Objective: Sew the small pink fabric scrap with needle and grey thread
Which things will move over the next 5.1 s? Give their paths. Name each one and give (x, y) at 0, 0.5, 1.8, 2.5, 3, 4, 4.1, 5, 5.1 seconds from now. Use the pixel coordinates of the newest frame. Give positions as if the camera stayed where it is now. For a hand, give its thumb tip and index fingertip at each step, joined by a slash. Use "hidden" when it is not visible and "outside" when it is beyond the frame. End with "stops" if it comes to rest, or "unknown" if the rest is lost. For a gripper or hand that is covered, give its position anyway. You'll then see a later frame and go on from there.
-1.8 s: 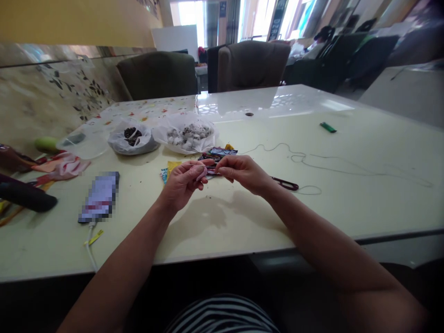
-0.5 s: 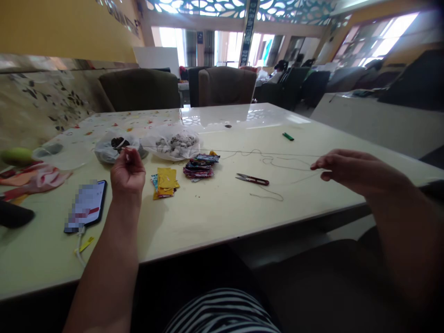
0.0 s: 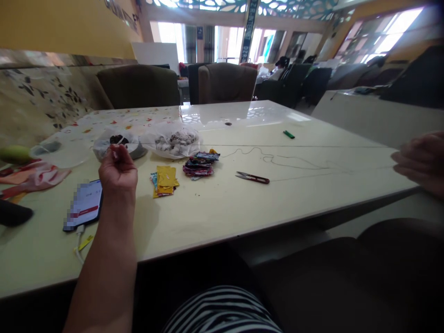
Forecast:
small pink fabric scrap: (132, 152) (139, 150) (159, 159) (193, 172) (187, 172) (194, 175) (201, 180) (187, 166) (191, 169)
grey thread with needle: (238, 171) (254, 192) (213, 198) (205, 196) (208, 187) (201, 196) (204, 197) (201, 190) (202, 191)

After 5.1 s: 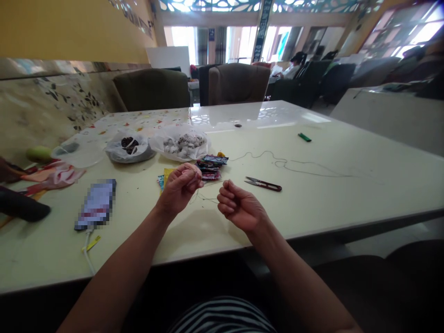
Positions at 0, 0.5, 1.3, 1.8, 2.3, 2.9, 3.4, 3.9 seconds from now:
small pink fabric scrap: (197, 175) (203, 178) (199, 177) (200, 176) (194, 173) (191, 171) (185, 167) (190, 170)
left hand: (197, 172)/(194, 177) (203, 175)/(200, 179) (200, 172)/(197, 176) (201, 173)/(199, 176) (196, 170)/(194, 171) (194, 168)/(190, 170) (186, 162)/(182, 165) (195, 169)/(193, 170)
right hand: (223, 182)/(227, 186) (213, 188)/(209, 192) (210, 194)/(222, 196) (210, 190)/(222, 192) (223, 186)/(232, 183) (214, 186)/(212, 185) (205, 191)/(206, 192) (244, 170)/(243, 173)

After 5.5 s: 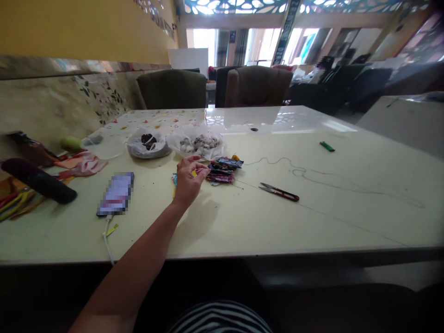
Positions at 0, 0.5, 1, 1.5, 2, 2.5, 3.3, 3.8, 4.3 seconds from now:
small pink fabric scrap: (203, 171) (209, 173) (208, 170) (208, 170) (215, 177) (214, 176) (219, 177) stops
grey thread with needle: (305, 206) (250, 204) (269, 221) (273, 228) (228, 245) stops
left hand: (209, 170)/(207, 170) (213, 171)/(212, 173) (210, 168)/(207, 170) (212, 169)/(209, 170) (221, 175)/(218, 177) (219, 173)/(215, 176) (221, 174)/(218, 176) stops

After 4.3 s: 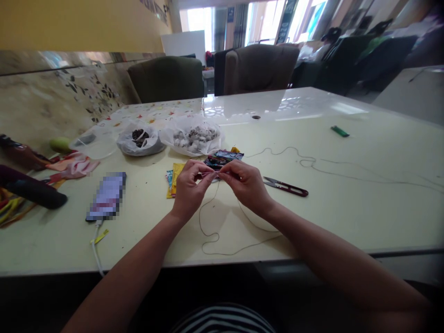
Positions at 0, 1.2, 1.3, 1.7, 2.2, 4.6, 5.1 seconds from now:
small pink fabric scrap: (214, 176) (213, 180) (213, 180) (214, 180) (214, 184) (195, 166) (185, 164)
grey thread with needle: (229, 253) (228, 253) (228, 254) (229, 254) (228, 254) (202, 198) (279, 132)
left hand: (218, 173)/(215, 174) (214, 173)/(213, 175) (215, 174)/(213, 175) (214, 175)/(213, 177) (217, 180)/(214, 182) (194, 163)/(193, 164) (185, 160)/(183, 163)
right hand: (219, 172)/(221, 179) (219, 175)/(218, 176) (219, 175)/(218, 176) (218, 176)/(217, 177) (216, 179)/(216, 182) (245, 162)/(267, 169) unknown

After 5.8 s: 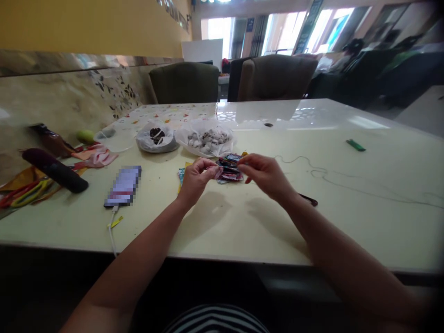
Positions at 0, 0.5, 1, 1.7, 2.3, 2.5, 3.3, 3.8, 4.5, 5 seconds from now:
small pink fabric scrap: (217, 172) (226, 177) (226, 177) (225, 175) (226, 173) (226, 173) (227, 173) (226, 175) (227, 178) (227, 180)
grey thread with needle: (230, 176) (234, 187) (232, 187) (233, 187) (233, 186) (233, 186) (233, 186) (233, 187) (235, 186) (237, 188)
left hand: (220, 168)/(217, 169) (230, 172)/(227, 171) (230, 172)/(226, 175) (229, 171)/(223, 172) (227, 170)/(222, 171) (228, 170)/(222, 172) (229, 172)/(225, 172) (229, 171)/(226, 171) (229, 173)/(227, 174) (229, 175)/(226, 175)
right hand: (235, 167)/(237, 169) (230, 174)/(232, 178) (228, 175)/(230, 176) (239, 165)/(245, 171) (237, 170)/(237, 176) (238, 169)/(237, 176) (235, 171)/(234, 176) (236, 171)/(232, 175) (234, 173)/(229, 175) (235, 175)/(231, 176)

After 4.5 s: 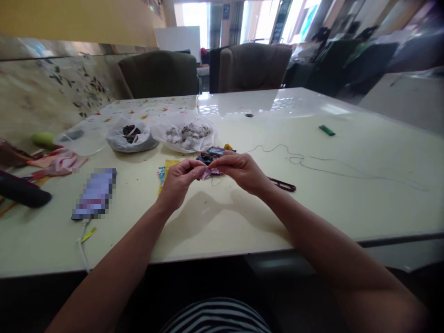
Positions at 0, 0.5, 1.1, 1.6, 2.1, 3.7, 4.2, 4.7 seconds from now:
small pink fabric scrap: (207, 173) (207, 176) (206, 178) (205, 175) (206, 175) (203, 175) (185, 160) (182, 157)
grey thread with needle: (216, 181) (217, 183) (217, 185) (215, 184) (217, 182) (200, 185) (256, 154) (233, 190)
left hand: (208, 168)/(206, 169) (208, 171)/(206, 171) (208, 173)/(206, 173) (207, 171)/(205, 172) (207, 171)/(206, 171) (208, 177)/(208, 182) (187, 158)/(186, 160) (182, 154)/(181, 154)
right hand: (213, 167)/(209, 170) (214, 170)/(211, 171) (213, 172)/(210, 174) (214, 169)/(211, 174) (216, 167)/(212, 171) (204, 186)/(197, 195) unknown

